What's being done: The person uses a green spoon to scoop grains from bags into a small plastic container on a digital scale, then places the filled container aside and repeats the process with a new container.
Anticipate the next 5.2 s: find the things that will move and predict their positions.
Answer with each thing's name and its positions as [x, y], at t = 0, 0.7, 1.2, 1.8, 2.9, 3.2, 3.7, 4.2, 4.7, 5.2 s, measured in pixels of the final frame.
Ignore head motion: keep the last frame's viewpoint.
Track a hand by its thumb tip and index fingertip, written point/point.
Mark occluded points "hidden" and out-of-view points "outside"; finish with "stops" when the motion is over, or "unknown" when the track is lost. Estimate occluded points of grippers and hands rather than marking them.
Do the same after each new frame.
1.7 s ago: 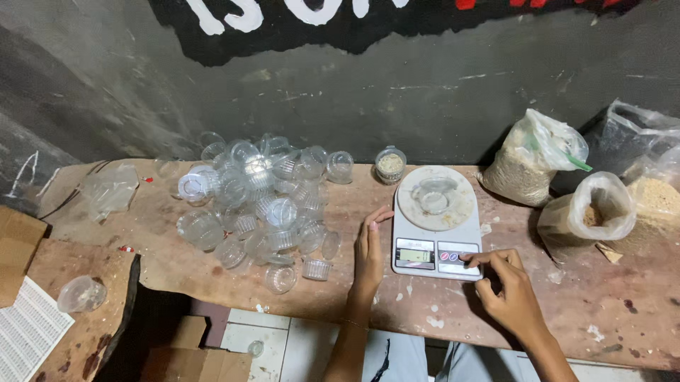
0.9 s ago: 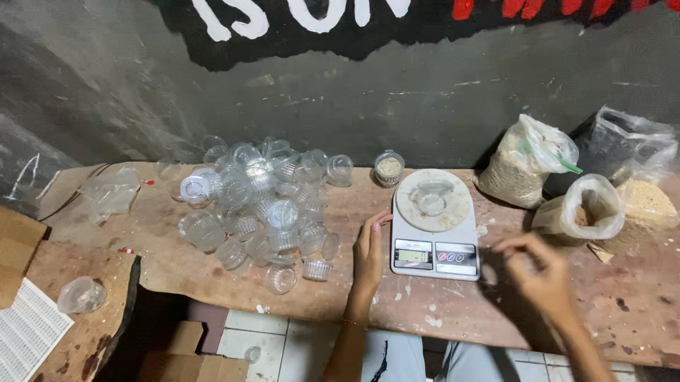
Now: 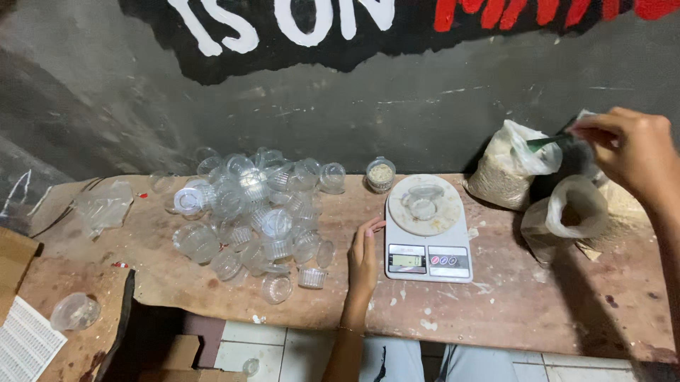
green plastic spoon: [550, 140] [540, 131] [537, 142] [537, 146] [567, 139] [516, 175] [461, 202] [449, 201] [445, 197] [447, 222]
right hand: [579, 134]/[574, 128] [552, 120]/[557, 123] [549, 130]/[542, 137] [550, 142]/[541, 144] [609, 137]/[594, 136] [550, 178]/[540, 172] [489, 196]/[479, 195] [469, 195]/[467, 192] [466, 197]/[461, 194] [474, 222]/[470, 210]

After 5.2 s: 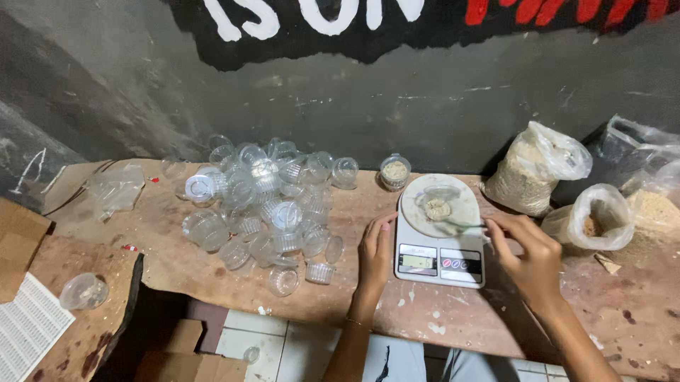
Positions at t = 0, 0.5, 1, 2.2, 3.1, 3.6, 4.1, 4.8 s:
green plastic spoon: [464, 226] [603, 139] [562, 143] [560, 156] [582, 146] [594, 155] [491, 206] [471, 200]
left hand: [383, 226]/[396, 215] [398, 214]/[407, 200] [387, 223]/[394, 210] [382, 225]/[390, 212] [382, 227]/[389, 214] [408, 212]/[420, 206] [406, 215]/[420, 207] [408, 219]/[422, 208]
right hand: [492, 228]/[489, 215] [644, 141]/[640, 135] [566, 133]/[564, 125] [571, 151]/[557, 151] [619, 152]/[606, 142] [640, 162]/[620, 151] [525, 204]/[510, 200] [488, 201]/[477, 195]

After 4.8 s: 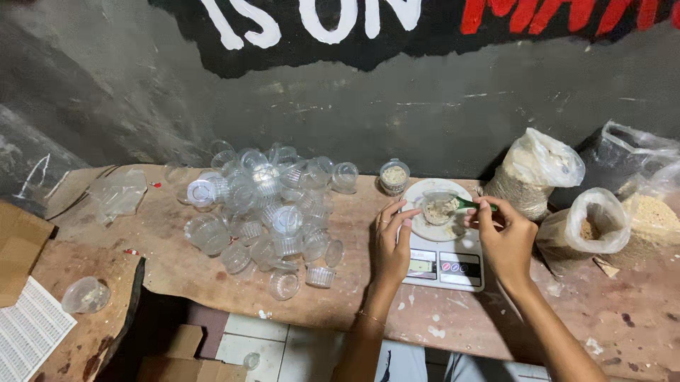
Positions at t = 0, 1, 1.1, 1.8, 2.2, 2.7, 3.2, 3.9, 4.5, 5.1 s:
green plastic spoon: [469, 204] [585, 144] [571, 143] [559, 150] [561, 152] [589, 155] [584, 162] [469, 207] [462, 204] [450, 198]
left hand: [407, 222]/[420, 212] [393, 224]/[408, 215] [393, 224]/[409, 215] [394, 225]/[410, 215] [393, 226]/[408, 216] [398, 227]/[413, 216] stops
right hand: [485, 205]/[475, 199] [626, 130]/[610, 132] [598, 132]/[587, 134] [566, 145]/[550, 148] [590, 158]/[566, 147] [626, 154]/[613, 150] [623, 158]/[607, 157] [497, 202]/[484, 200] [481, 203]/[471, 199] [472, 214]/[463, 209]

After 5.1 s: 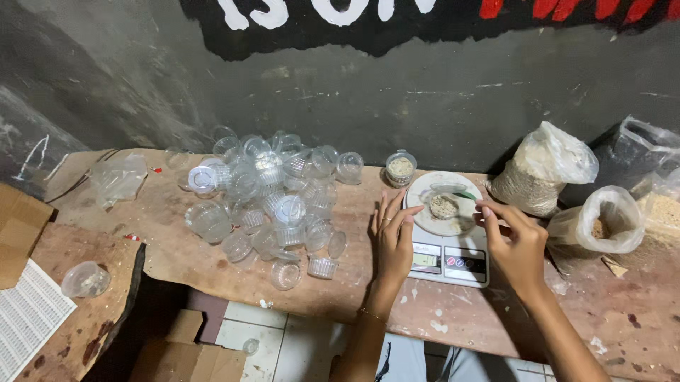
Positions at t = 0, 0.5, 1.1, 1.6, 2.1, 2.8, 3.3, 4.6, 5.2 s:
green plastic spoon: [461, 193] [508, 201] [569, 143] [579, 137] [570, 151] [591, 148] [614, 150] [494, 210] [471, 197]
left hand: [410, 219]/[425, 209] [407, 218]/[424, 211] [395, 224]/[412, 211] [388, 223]/[404, 213] [388, 223]/[403, 213] [390, 224]/[404, 213] [398, 225]/[414, 213] [407, 218]/[422, 207] [391, 220]/[406, 208]
right hand: [483, 210]/[474, 205] [550, 213]/[539, 208] [575, 134]/[583, 143] [588, 125]/[589, 127] [580, 141]/[566, 143] [623, 142]/[605, 144] [659, 145]/[638, 148] [525, 201]/[511, 205] [496, 190]/[482, 193]

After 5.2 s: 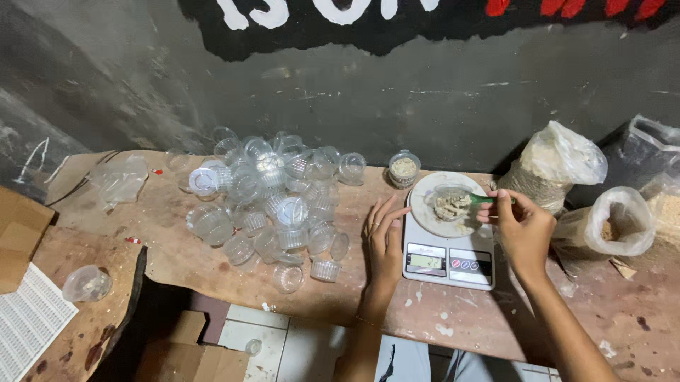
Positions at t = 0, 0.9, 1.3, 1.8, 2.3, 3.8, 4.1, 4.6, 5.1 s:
green plastic spoon: [476, 198] [477, 200] [477, 204] [629, 143] [576, 146] [622, 159] [546, 198] [479, 203] [483, 198]
left hand: [394, 222]/[410, 210] [401, 224]/[416, 211] [400, 225]/[416, 212] [398, 227]/[415, 217] [397, 228]/[415, 216] [410, 228]/[427, 217] [413, 227]/[431, 213] [395, 231]/[409, 215] [396, 230]/[412, 216]
right hand: [502, 191]/[487, 195] [506, 206]/[496, 201] [500, 222]/[492, 219] outside/[676, 151] [585, 136]/[573, 147] [672, 145]/[650, 154] [590, 192]/[569, 193] [510, 189]/[498, 195] [513, 186]/[500, 192]

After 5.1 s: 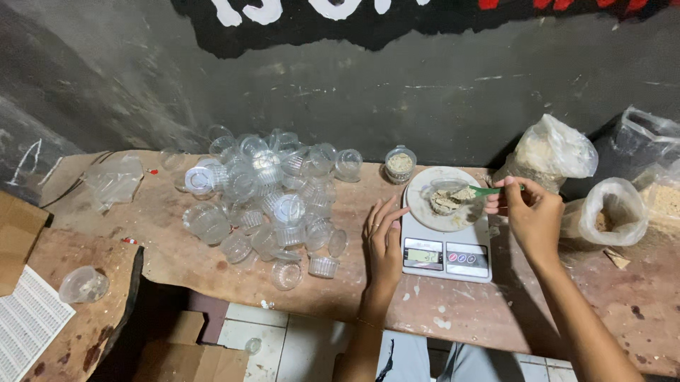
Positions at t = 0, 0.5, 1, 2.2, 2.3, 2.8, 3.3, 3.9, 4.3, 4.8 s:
green plastic spoon: [478, 191] [479, 190] [480, 193] [478, 196] [477, 196] [480, 199] [466, 195] [486, 205] [607, 156] hidden
left hand: [393, 224]/[409, 211] [393, 225]/[410, 211] [393, 226]/[409, 212] [399, 222]/[415, 209] [399, 222]/[414, 209] [398, 222]/[414, 209] [395, 226]/[410, 210] [393, 223]/[408, 211] [397, 219]/[413, 206] [436, 229]/[417, 184]
right hand: [508, 178]/[495, 185] [510, 177]/[499, 182] [510, 183]/[497, 188] [509, 192]/[499, 192] [506, 192]/[495, 192] [516, 193]/[503, 194] [489, 190]/[482, 190] [525, 205]/[510, 204] [660, 154]/[639, 158] [569, 173]/[566, 157]

